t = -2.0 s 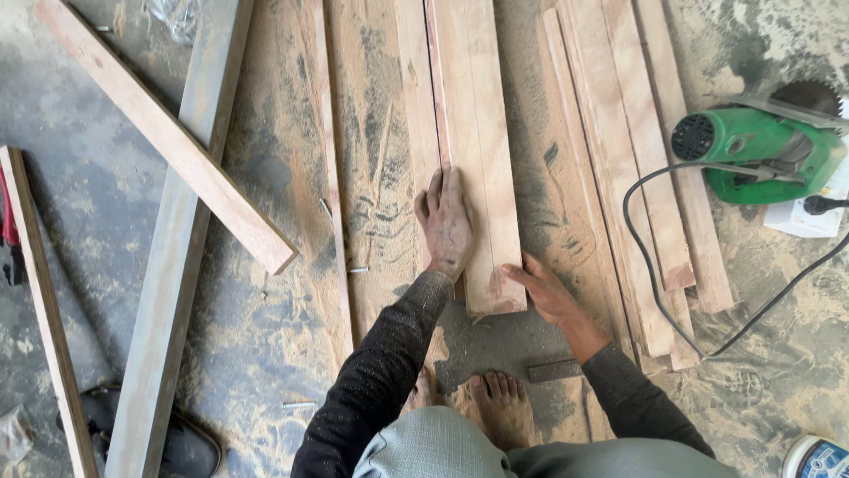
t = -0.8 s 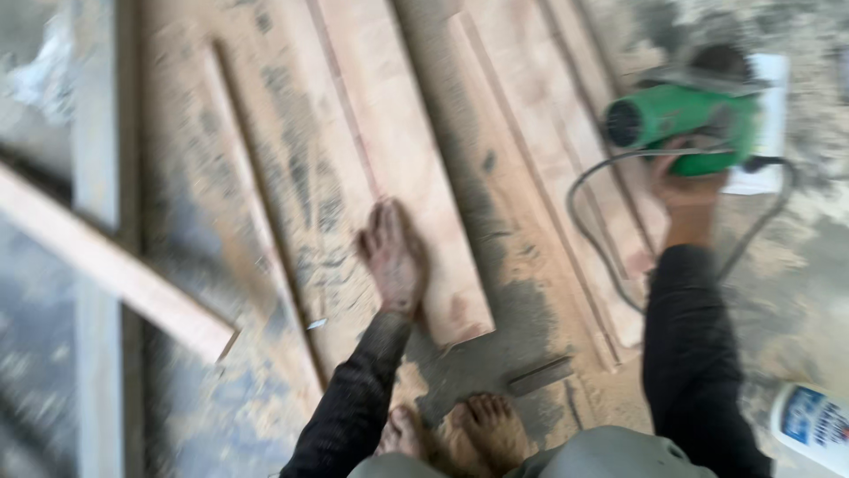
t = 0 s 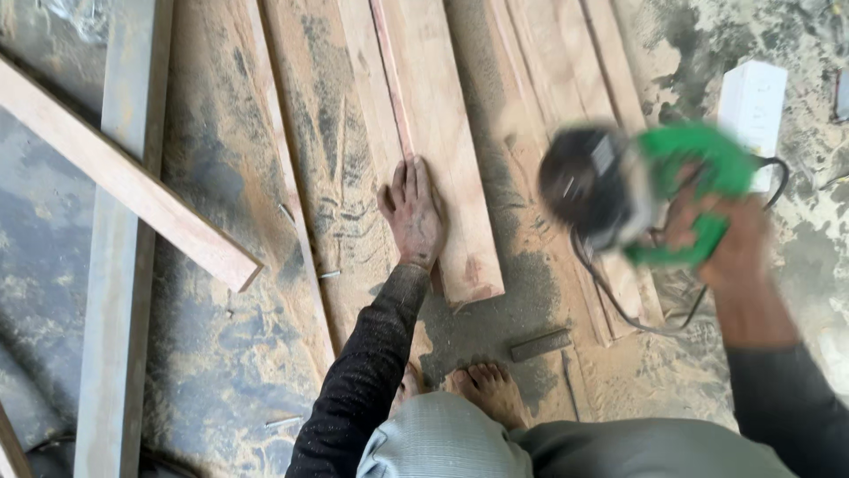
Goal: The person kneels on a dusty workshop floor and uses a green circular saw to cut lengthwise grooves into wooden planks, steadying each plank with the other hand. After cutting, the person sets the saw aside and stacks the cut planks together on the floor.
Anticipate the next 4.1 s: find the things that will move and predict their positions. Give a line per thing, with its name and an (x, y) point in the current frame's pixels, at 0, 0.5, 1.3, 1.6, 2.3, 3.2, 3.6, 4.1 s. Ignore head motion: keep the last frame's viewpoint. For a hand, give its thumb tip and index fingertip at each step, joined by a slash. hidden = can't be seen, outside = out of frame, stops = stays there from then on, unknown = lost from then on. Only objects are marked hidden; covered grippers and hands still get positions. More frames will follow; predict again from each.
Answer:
green circular saw: (650, 193) (558, 321) (552, 329) (550, 330) (551, 325) (550, 311) (549, 301) (545, 293)
wooden plank with black-marked underside: (439, 146) (444, 163) (446, 174) (448, 176) (451, 172) (454, 162) (454, 155) (452, 148)
right hand: (696, 195)/(684, 170) (582, 353)/(568, 327) (576, 353)/(565, 334) (577, 354)/(564, 333) (584, 359)/(570, 334) (580, 344)/(572, 324) (578, 338)/(570, 317) (574, 330)/(563, 307)

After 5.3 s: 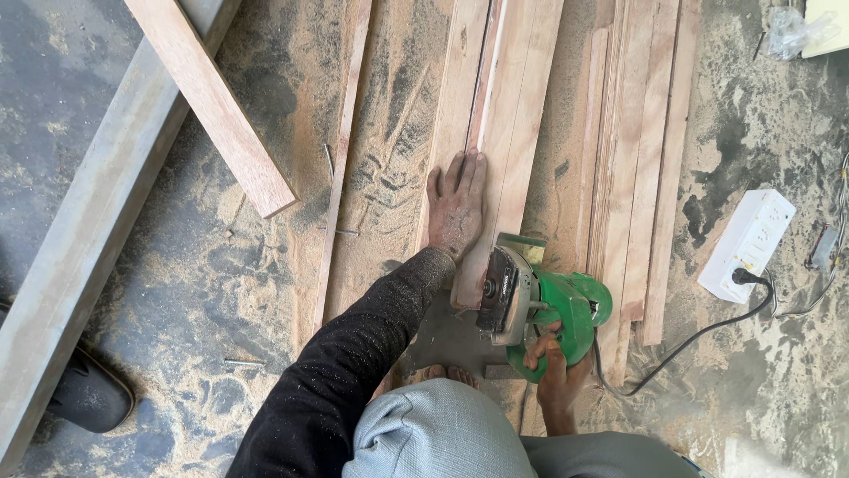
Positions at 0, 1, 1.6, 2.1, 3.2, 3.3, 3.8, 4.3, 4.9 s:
green circular saw: (541, 305) (545, 283) (547, 264) (551, 249) (557, 214) (559, 212) (560, 211) (558, 212) (561, 201)
wooden plank with black-marked underside: (508, 146) (511, 133) (512, 126) (513, 119) (513, 104) (512, 104) (512, 106) (510, 112) (515, 108)
right hand: (553, 343)/(553, 327) (559, 317)/(559, 306) (564, 298)/(562, 287) (567, 285)/(565, 271) (572, 243)/(569, 234) (572, 242)/(570, 230) (570, 238)/(566, 223) (565, 238)/(559, 225) (573, 227)/(569, 218)

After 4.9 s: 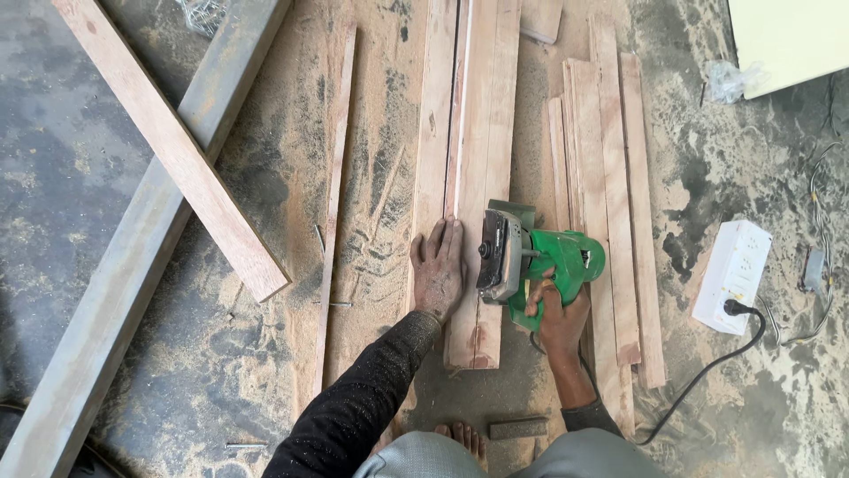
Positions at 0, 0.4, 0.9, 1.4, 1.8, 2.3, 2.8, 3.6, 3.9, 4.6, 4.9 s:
green circular saw: (536, 260) (536, 250) (537, 235) (538, 224) (540, 212) (540, 195) (541, 175) (541, 153) (543, 151) (544, 132) (544, 121)
right hand: (550, 283)/(545, 275) (550, 271)/(544, 265) (551, 256)/(546, 248) (551, 241)/(546, 235) (549, 227)/(548, 222) (549, 206)/(546, 204) (551, 184)/(549, 183) (552, 160)/(549, 160) (557, 157)/(552, 156) (558, 143)/(554, 140) (559, 132)/(554, 130)

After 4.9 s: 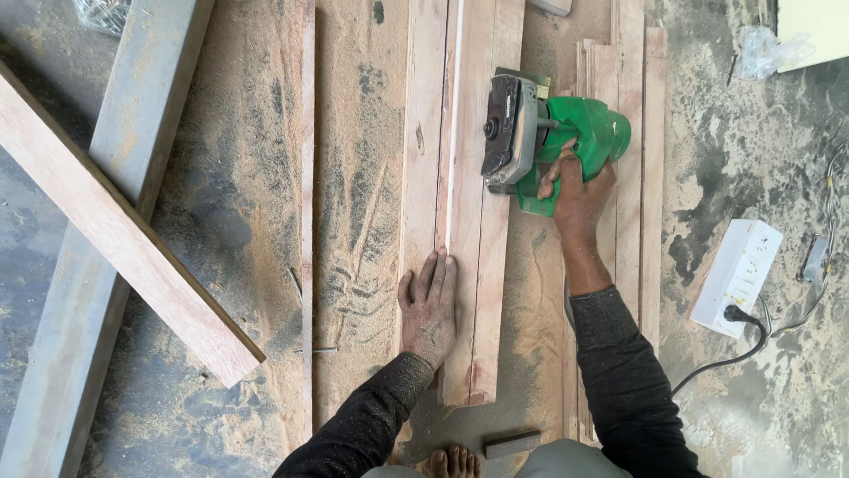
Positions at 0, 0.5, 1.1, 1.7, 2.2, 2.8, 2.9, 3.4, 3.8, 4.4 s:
green circular saw: (550, 138) (551, 120) (553, 91) (554, 65) (556, 39) (557, 14) (557, 8) outside outside outside
wooden plank with black-marked underside: (478, 186) (479, 182) (482, 182) (482, 184) (483, 181) (487, 175) (486, 176) (488, 172) (487, 170) (468, 174)
right hand: (567, 153)/(562, 149) (569, 130)/(565, 128) (572, 98)/(570, 96) (573, 72)/(567, 73) (572, 44)/(572, 44) (577, 14)/(575, 13) (578, 7)/(574, 7) outside outside outside

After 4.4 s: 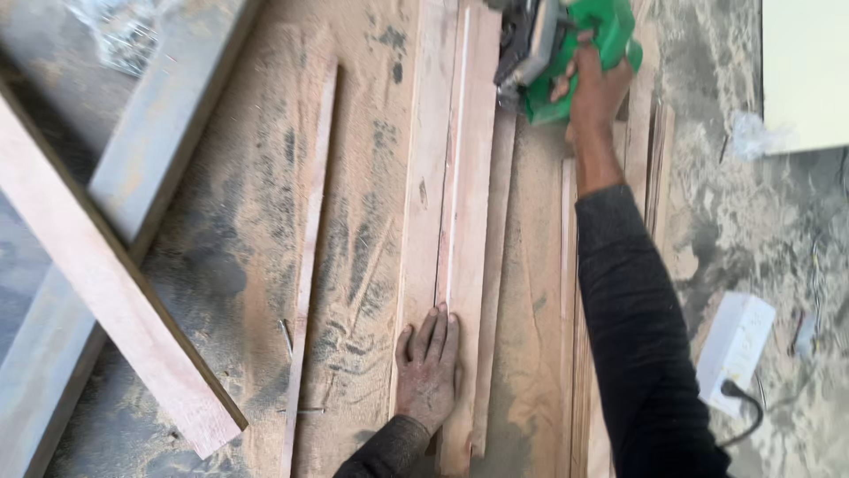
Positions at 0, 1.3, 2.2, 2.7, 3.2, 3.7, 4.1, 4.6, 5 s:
green circular saw: (564, 46) (725, 298) (702, 309) (693, 310) stops
wooden plank with black-marked underside: (470, 232) (439, 235) (460, 258) (460, 274) (433, 295) (395, 272) (360, 270) (378, 262) (402, 246)
wooden strip with reddish end: (496, 246) (496, 246) (496, 246) (496, 246) (496, 246) (496, 246) (475, 253) (472, 237) (474, 242)
left hand: (452, 363)/(449, 314) (451, 362)/(425, 306) (468, 363)/(442, 301) (443, 366)/(426, 309) (403, 383)/(377, 313) (417, 357)/(351, 304) (389, 359)/(333, 311) (368, 358)/(342, 315) (390, 340)/(340, 303)
right hand: (581, 36)/(577, 30) (802, 346)/(807, 322) (754, 363)/(737, 330) (615, 403)/(627, 382) (657, 395)/(658, 398) (600, 403)/(609, 396) (437, 414)/(444, 377) (431, 406)/(437, 372) (437, 411)/(437, 376)

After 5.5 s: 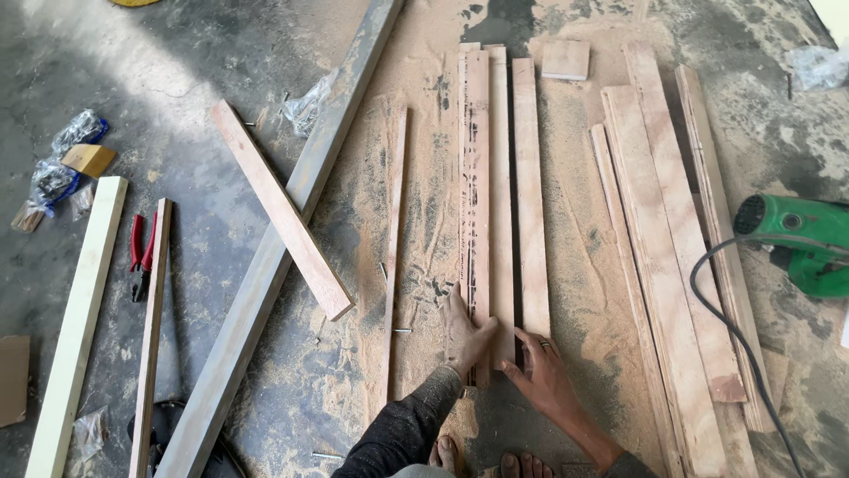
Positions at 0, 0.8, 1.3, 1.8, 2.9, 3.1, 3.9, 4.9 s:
wooden plank with black-marked underside: (476, 212) (474, 227) (473, 229) (462, 233) (476, 227) stops
wooden strip with reddish end: (532, 202) (532, 216) (532, 216) (532, 216) (532, 215) (531, 214) (544, 224) (509, 240)
plain wooden strip: (501, 210) (504, 233) (502, 233) (511, 238) (505, 232) (505, 232) (505, 232) hidden
left hand: (493, 321)/(450, 282) (493, 335)/(453, 300) (497, 342)/(454, 309) (478, 340)/(441, 316) (499, 353)/(457, 309) (494, 351)/(462, 311) (497, 352)/(457, 311) (489, 341)/(458, 311)
right hand: (501, 364)/(517, 327) (511, 400)/(526, 372) (510, 410)/(529, 391) (535, 391)/(535, 381) (531, 365)/(562, 329) (525, 363)/(560, 323) (555, 365)/(589, 327) (528, 381)/(550, 339)

